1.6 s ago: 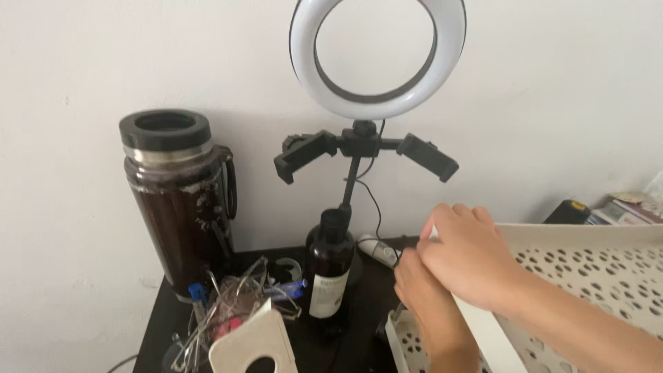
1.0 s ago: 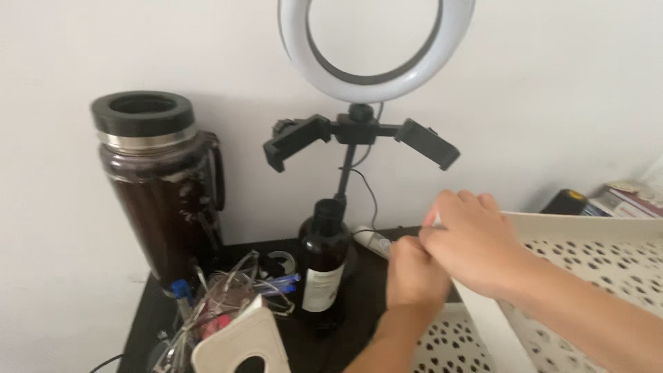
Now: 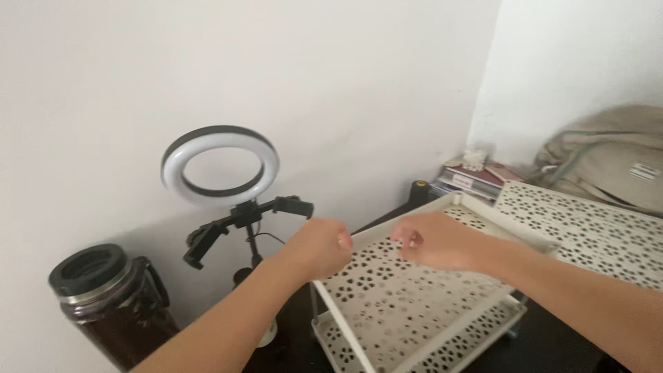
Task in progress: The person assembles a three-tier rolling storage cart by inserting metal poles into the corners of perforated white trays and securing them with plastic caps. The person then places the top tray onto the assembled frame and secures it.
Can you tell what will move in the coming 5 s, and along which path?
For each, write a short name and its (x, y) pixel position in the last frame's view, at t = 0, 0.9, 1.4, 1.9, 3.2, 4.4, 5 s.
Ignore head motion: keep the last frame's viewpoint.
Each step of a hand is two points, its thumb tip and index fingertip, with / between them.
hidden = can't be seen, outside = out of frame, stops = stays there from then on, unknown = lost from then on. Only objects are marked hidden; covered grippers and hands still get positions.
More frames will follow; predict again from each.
left hand: (339, 250)/(345, 248) (423, 310)/(407, 272) (400, 362)/(383, 307) (432, 265)/(427, 263) (453, 228)/(438, 223) (482, 279)/(453, 271) (457, 291)/(437, 308)
right hand: (396, 254)/(398, 241) (474, 291)/(453, 269) (462, 336)/(439, 307) (474, 234)/(465, 234) (454, 266)/(449, 267) (484, 294)/(471, 288) (483, 288)/(476, 286)

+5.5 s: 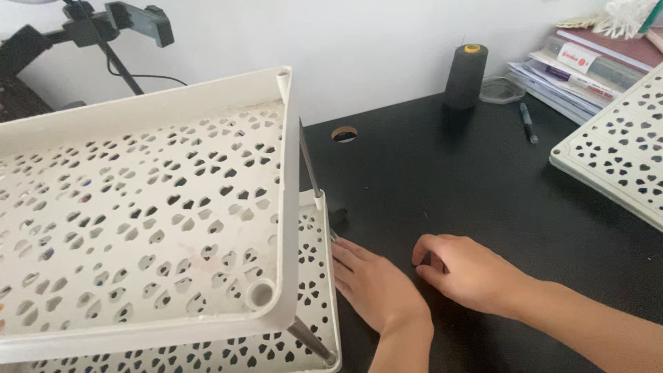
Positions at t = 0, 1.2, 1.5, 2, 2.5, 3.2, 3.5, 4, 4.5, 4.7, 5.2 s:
metal pole: hidden (448, 250) (480, 232) (491, 271) (490, 269) (540, 104) hidden hidden hidden (143, 122) hidden
metal pole: hidden (453, 247) (486, 232) (489, 300) stops
metal pole: (336, 236) (393, 247) (424, 239) (425, 239) (452, 228) (442, 310) stops
metal pole: hidden (397, 257) (427, 249) (429, 254) (445, 222) (435, 335) stops
left hand: (386, 274)/(332, 240) (499, 276)/(460, 252) (534, 289)/(499, 252) (434, 257)/(409, 237) (477, 263)/(452, 229) (516, 200)/(513, 197) (409, 225)/(404, 243) (239, 314)/(281, 298) outside/(247, 255) outside/(233, 258) (214, 326)/(247, 287)
right hand: (416, 272)/(419, 266) (454, 250)/(465, 257) (481, 238)/(496, 242) (488, 242)/(504, 246) (483, 236)/(496, 243) (521, 103)/(528, 93) outside unknown

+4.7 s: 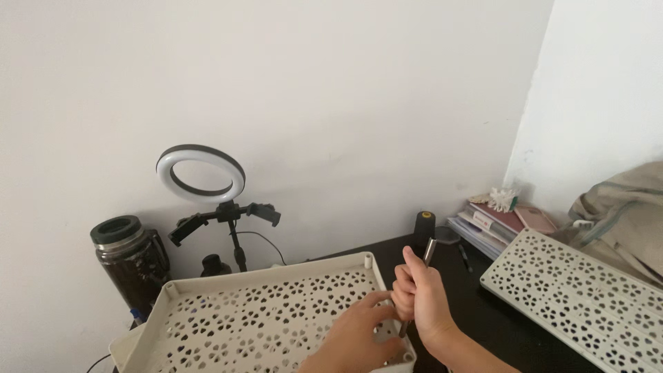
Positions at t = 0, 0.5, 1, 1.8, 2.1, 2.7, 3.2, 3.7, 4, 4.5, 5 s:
metal pole: (416, 288) (425, 289) (426, 299) (423, 308) (419, 312) (422, 314) (430, 311) (427, 309) (426, 307) (421, 305) (417, 296)
left hand: (402, 351)/(402, 319) (390, 347)/(392, 335) (409, 367)/(398, 357) (414, 370)/(399, 359) (416, 371)/(397, 364) (417, 360)/(401, 350) (405, 348)/(405, 330) (421, 360)/(405, 352) (400, 350)/(400, 338) (420, 356)/(404, 349) (416, 344)/(398, 339)
right hand: (412, 248)/(420, 289) (414, 242)/(429, 285) (409, 253)/(430, 295) (402, 271)/(429, 306) (397, 273)/(427, 306) (398, 281)/(423, 312) (413, 271)/(409, 306) (398, 280)/(426, 311) (406, 282)/(404, 318) (393, 294)/(424, 322) (413, 325)/(399, 306)

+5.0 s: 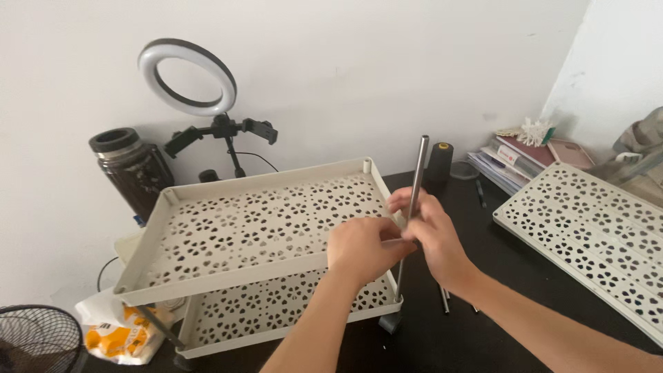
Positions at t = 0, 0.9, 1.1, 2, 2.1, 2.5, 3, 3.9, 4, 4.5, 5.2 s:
metal pole: (415, 189) (413, 204) stops
metal pole: (474, 307) (474, 307) (404, 295) (446, 182) (430, 137) (164, 109) outside outside outside outside outside
left hand: (412, 249)/(394, 246) (423, 246)/(412, 236) (422, 249)/(408, 240) (367, 255)/(376, 236) (337, 260)/(348, 243) (197, 287)/(211, 278) (159, 298)/(151, 291) (114, 298)/(113, 290) (120, 298)/(115, 290) (130, 300)/(129, 289) (143, 308)/(137, 293)
right hand: (411, 229)/(397, 211) (426, 267)/(432, 252) (421, 263)/(446, 261) (469, 141)/(465, 140) (466, 104)/(461, 102) (241, 58)/(246, 70) (126, 158)/(121, 182) (70, 201)/(97, 243) (73, 200)/(97, 242) (95, 204)/(117, 243) (93, 215)/(119, 254)

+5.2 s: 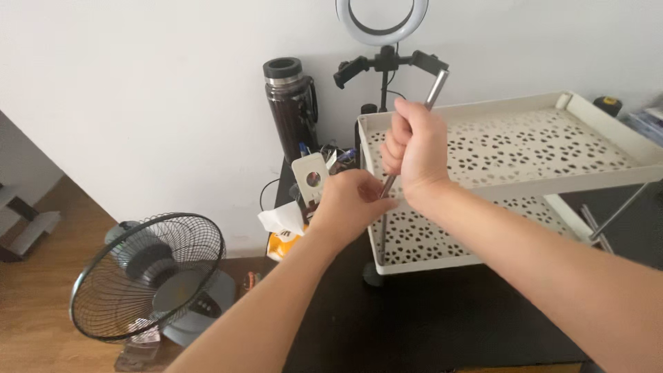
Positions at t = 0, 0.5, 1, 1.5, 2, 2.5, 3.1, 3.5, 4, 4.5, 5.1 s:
metal pole: (413, 135) (405, 141) (425, 138) (405, 142) (409, 136) (401, 147) (402, 145) (417, 164) stops
left hand: (396, 207)/(382, 196) (402, 209)/(380, 202) (404, 210)/(388, 200) (395, 204)/(395, 188) (405, 212)/(395, 198) (395, 209)/(393, 193) (400, 221)/(387, 200) (452, 151)/(430, 76) outside outside (630, 214)/(618, 204)
right hand: (406, 103)/(425, 143) (394, 112)/(416, 150) (408, 110)/(430, 147) (397, 130)/(395, 162) (385, 138)/(410, 166) (385, 139)/(392, 173) (378, 151)/(389, 177) (443, 96)/(439, 88) outside outside outside

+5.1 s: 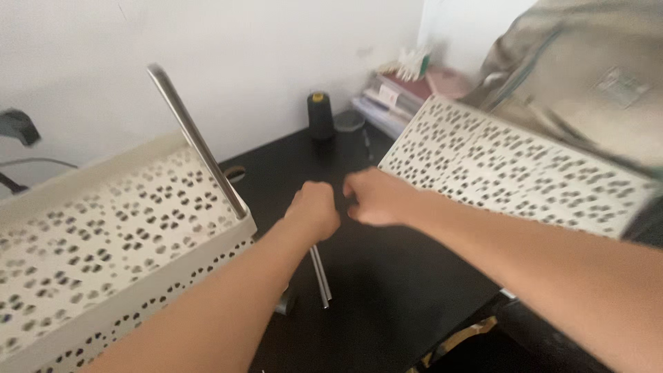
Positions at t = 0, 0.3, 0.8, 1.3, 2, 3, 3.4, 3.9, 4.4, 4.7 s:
metal pole: (322, 273) (322, 273) (325, 267) (332, 207) hidden outside outside (30, 16) (30, 28) (31, 30)
left hand: (330, 222)/(323, 210) (312, 250)/(291, 231) (310, 246)/(304, 248) (320, 192)/(306, 193) outside (68, 133)/(92, 122) (144, 123)/(149, 102) (168, 132)/(177, 131) (169, 130)/(176, 130) (166, 137)/(171, 132)
right hand: (354, 211)/(352, 194) (329, 246)/(335, 240) (322, 250)/(330, 255) (329, 185)/(333, 184) unknown

